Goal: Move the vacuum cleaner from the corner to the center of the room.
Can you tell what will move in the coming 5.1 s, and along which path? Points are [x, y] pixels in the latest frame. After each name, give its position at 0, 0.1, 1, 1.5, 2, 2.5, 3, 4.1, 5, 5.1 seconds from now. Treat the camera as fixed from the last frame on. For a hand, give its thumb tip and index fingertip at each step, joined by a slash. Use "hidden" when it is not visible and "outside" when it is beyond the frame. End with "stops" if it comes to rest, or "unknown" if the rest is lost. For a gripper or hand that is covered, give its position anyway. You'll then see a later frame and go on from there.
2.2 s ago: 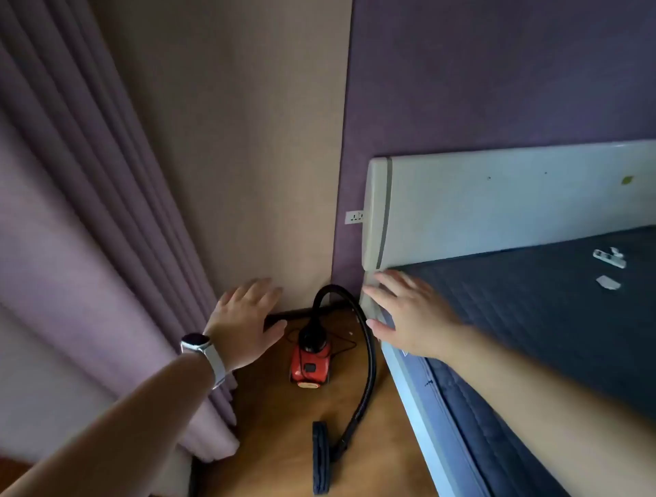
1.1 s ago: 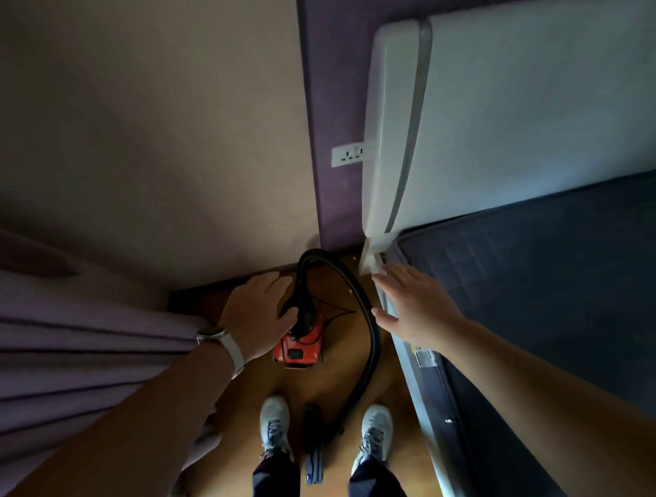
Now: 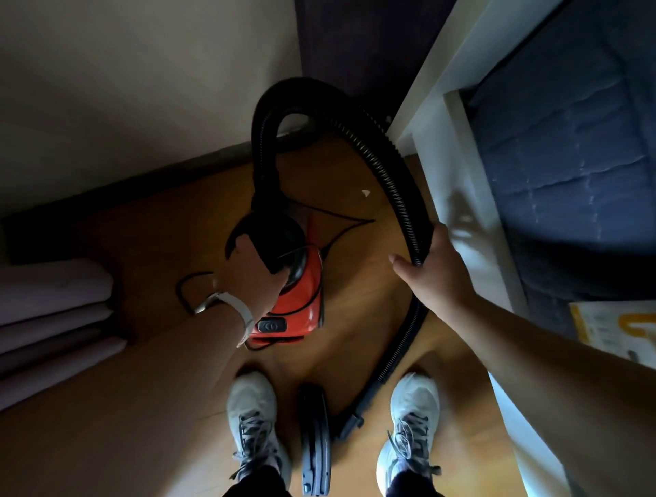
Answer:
red canister vacuum cleaner: [285, 279] [285, 280] [274, 328] hidden hidden hidden hidden hidden hidden hidden
black vacuum hose with floor nozzle: [410, 215] [411, 213] [472, 187] hidden hidden hidden hidden hidden hidden hidden
black power cord with plug: [323, 256] [323, 256] [341, 333] hidden hidden hidden hidden hidden hidden hidden
left hand: [289, 265]/[250, 244] [276, 264]/[248, 244] [241, 322]/[225, 276] unknown
right hand: [391, 256]/[416, 232] [393, 263]/[417, 247] [443, 339]/[453, 337] unknown

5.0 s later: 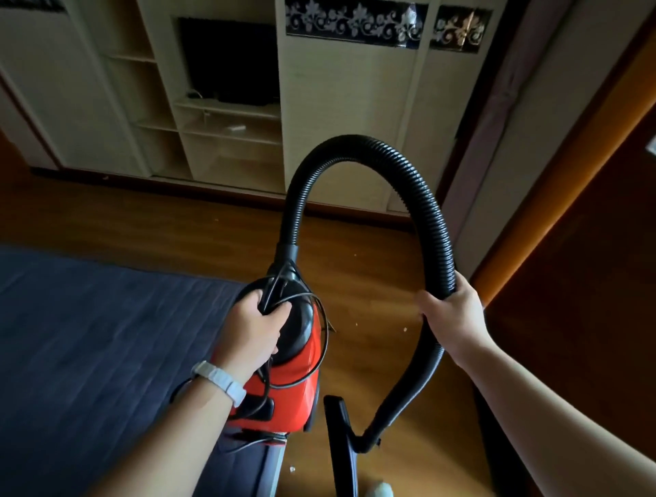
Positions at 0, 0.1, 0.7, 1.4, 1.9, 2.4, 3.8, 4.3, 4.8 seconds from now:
red canister vacuum cleaner: [284, 362] [295, 340] [361, 237] [350, 174] [338, 142] [337, 126] [216, 113] [178, 106] [144, 101]
black vacuum hose with floor nozzle: [435, 241] [438, 231] [449, 163] [416, 120] [393, 97] [366, 84] [225, 64] [177, 64] [133, 59]
black power cord with plug: [325, 333] [333, 314] [386, 223] [369, 164] [354, 134] [346, 120] [219, 104] [179, 99] [143, 94]
left hand: [285, 302]/[282, 311] [295, 285]/[294, 293] [354, 202]/[354, 206] [348, 151]/[347, 155] [336, 122]/[336, 123] [327, 109]/[328, 112] [198, 98]/[200, 98] [157, 93]/[158, 92] [119, 89]/[121, 88]
right hand: [419, 299]/[430, 293] [422, 282]/[434, 277] [438, 200]/[445, 196] [410, 146]/[413, 144] [387, 120]/[390, 117] [365, 103]/[367, 101] [232, 83]/[234, 82] [187, 82]/[187, 82] [146, 74]/[149, 79]

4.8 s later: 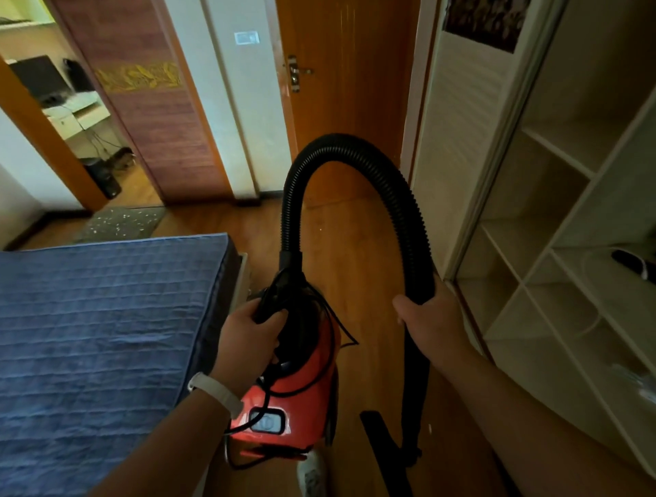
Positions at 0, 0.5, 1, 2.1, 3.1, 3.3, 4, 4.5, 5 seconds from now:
red canister vacuum cleaner: [291, 377] [264, 263] [254, 220] [236, 163] [209, 131] [208, 124] [177, 123] [149, 118] [131, 111]
black vacuum hose with floor nozzle: [414, 246] [357, 167] [327, 137] [279, 98] [237, 81] [231, 77] [192, 79] [163, 79] [127, 78]
black power cord with plug: [332, 343] [297, 244] [281, 204] [255, 150] [222, 123] [218, 116] [185, 117] [155, 112] [131, 106]
left hand: [281, 311]/[284, 314] [265, 223]/[265, 224] [253, 188]/[254, 187] [232, 143]/[232, 142] [204, 117]/[203, 117] [199, 111]/[198, 111] [166, 113]/[165, 113] [137, 109]/[137, 109] [112, 104]/[110, 103]
right hand: [396, 304]/[406, 309] [343, 211]/[348, 212] [317, 172]/[321, 172] [276, 121]/[279, 119] [236, 98]/[238, 95] [232, 92]/[233, 89] [196, 92]/[195, 87] [166, 91]/[166, 88] [134, 89]/[136, 88]

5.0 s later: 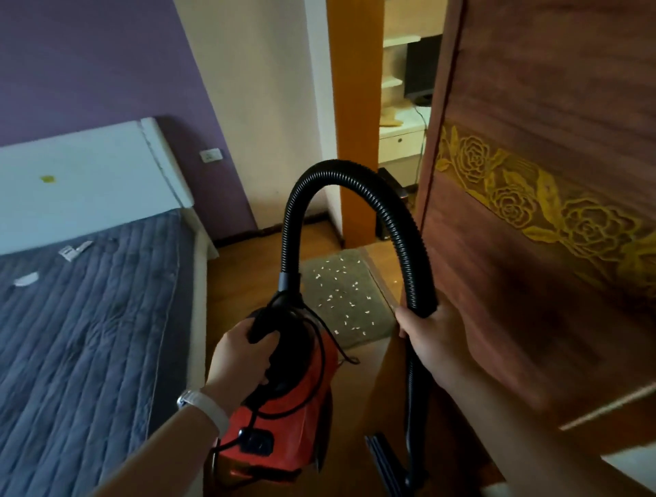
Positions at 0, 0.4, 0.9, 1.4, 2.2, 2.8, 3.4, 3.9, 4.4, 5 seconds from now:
red canister vacuum cleaner: [285, 402] [230, 328] [173, 254] [171, 219] [184, 168] [197, 150] [227, 155] [252, 188] [266, 211] [279, 228]
black vacuum hose with floor nozzle: [415, 264] [297, 195] [209, 142] [202, 124] [209, 91] [218, 84] [259, 105] [283, 147] [289, 177] [302, 201]
black power cord with plug: [322, 364] [265, 300] [205, 238] [196, 206] [206, 160] [217, 147] [244, 155] [264, 188] [278, 211] [291, 228]
left hand: [274, 333]/[275, 327] [222, 281]/[223, 277] [177, 225]/[177, 223] [172, 198]/[172, 195] [187, 152]/[188, 151] [208, 140]/[208, 138] [238, 148]/[238, 146] [260, 182]/[260, 182] [274, 205]/[274, 204] [288, 220]/[287, 221]
right hand: [397, 315]/[404, 317] [319, 252]/[323, 248] [247, 197]/[252, 194] [229, 175]/[231, 175] [231, 138]/[232, 136] [241, 128]/[245, 122] [267, 145]/[270, 141] [285, 179]/[286, 177] [299, 198]/[301, 197] [310, 220]/[311, 220]

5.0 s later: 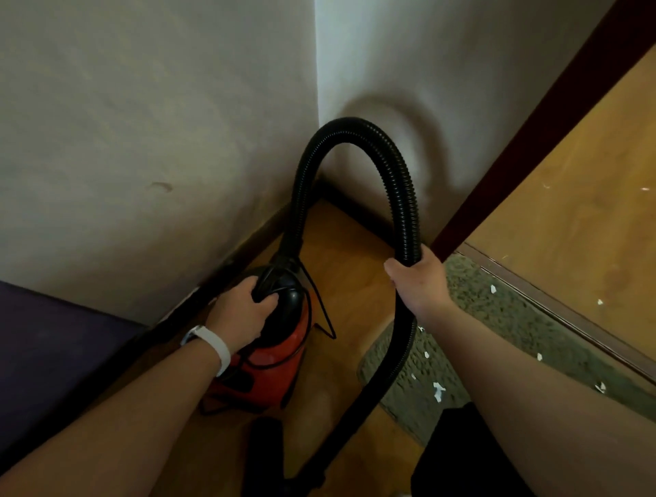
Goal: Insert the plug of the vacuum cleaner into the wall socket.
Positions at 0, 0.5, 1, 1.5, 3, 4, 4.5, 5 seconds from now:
red canister vacuum cleaner: [266, 346] [268, 337] [252, 342] [224, 355] [240, 346] [287, 323] stops
black vacuum hose with floor nozzle: [406, 220] [402, 219] [490, 207] stops
black power cord with plug: [309, 318] [305, 311] [294, 311] [221, 296] [177, 352] [125, 335] [162, 324] [141, 295]
left hand: [276, 291]/[274, 294] [268, 286]/[267, 285] [257, 292]/[255, 286] [196, 308]/[185, 335] [146, 361]/[155, 382] [55, 344]/[79, 345] [118, 331]/[136, 330] [100, 317]/[125, 326]
right hand: [388, 262]/[396, 261] [382, 253]/[399, 244] [338, 253]/[350, 222] [254, 308]/[252, 283] [262, 314]/[261, 306] [307, 296]/[310, 293] [297, 308]/[285, 289] [161, 290]/[155, 270]

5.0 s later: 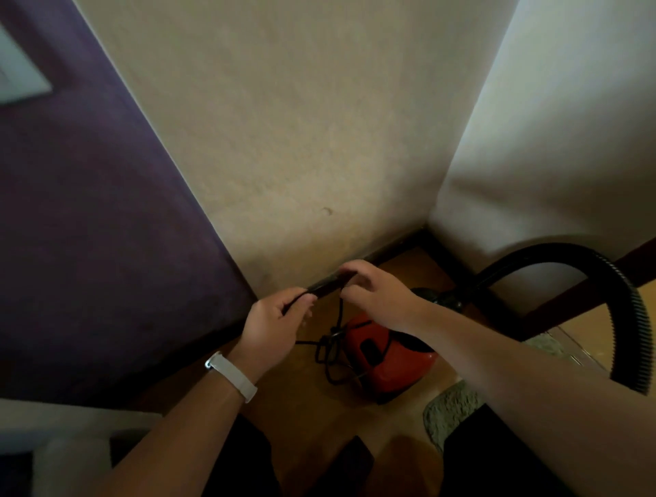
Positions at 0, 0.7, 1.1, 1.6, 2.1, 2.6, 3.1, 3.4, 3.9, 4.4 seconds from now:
black power cord with plug: [328, 287] [285, 239] [317, 277] [354, 278] [289, 234] [215, 221] [85, 191] [48, 211] [9, 206] outside
left hand: [305, 293]/[317, 304] [221, 243]/[240, 255] [205, 277]/[211, 303] [340, 282]/[337, 260] [230, 234]/[216, 280] [164, 273]/[167, 242] [91, 246]/[124, 292] [29, 306]/[32, 368] outside outside
right hand: [340, 287]/[333, 272] [325, 322]/[337, 343] [418, 281]/[440, 288] [370, 277]/[388, 283] [334, 259]/[358, 276] [216, 239]/[203, 215] [68, 132]/[42, 170] outside outside outside

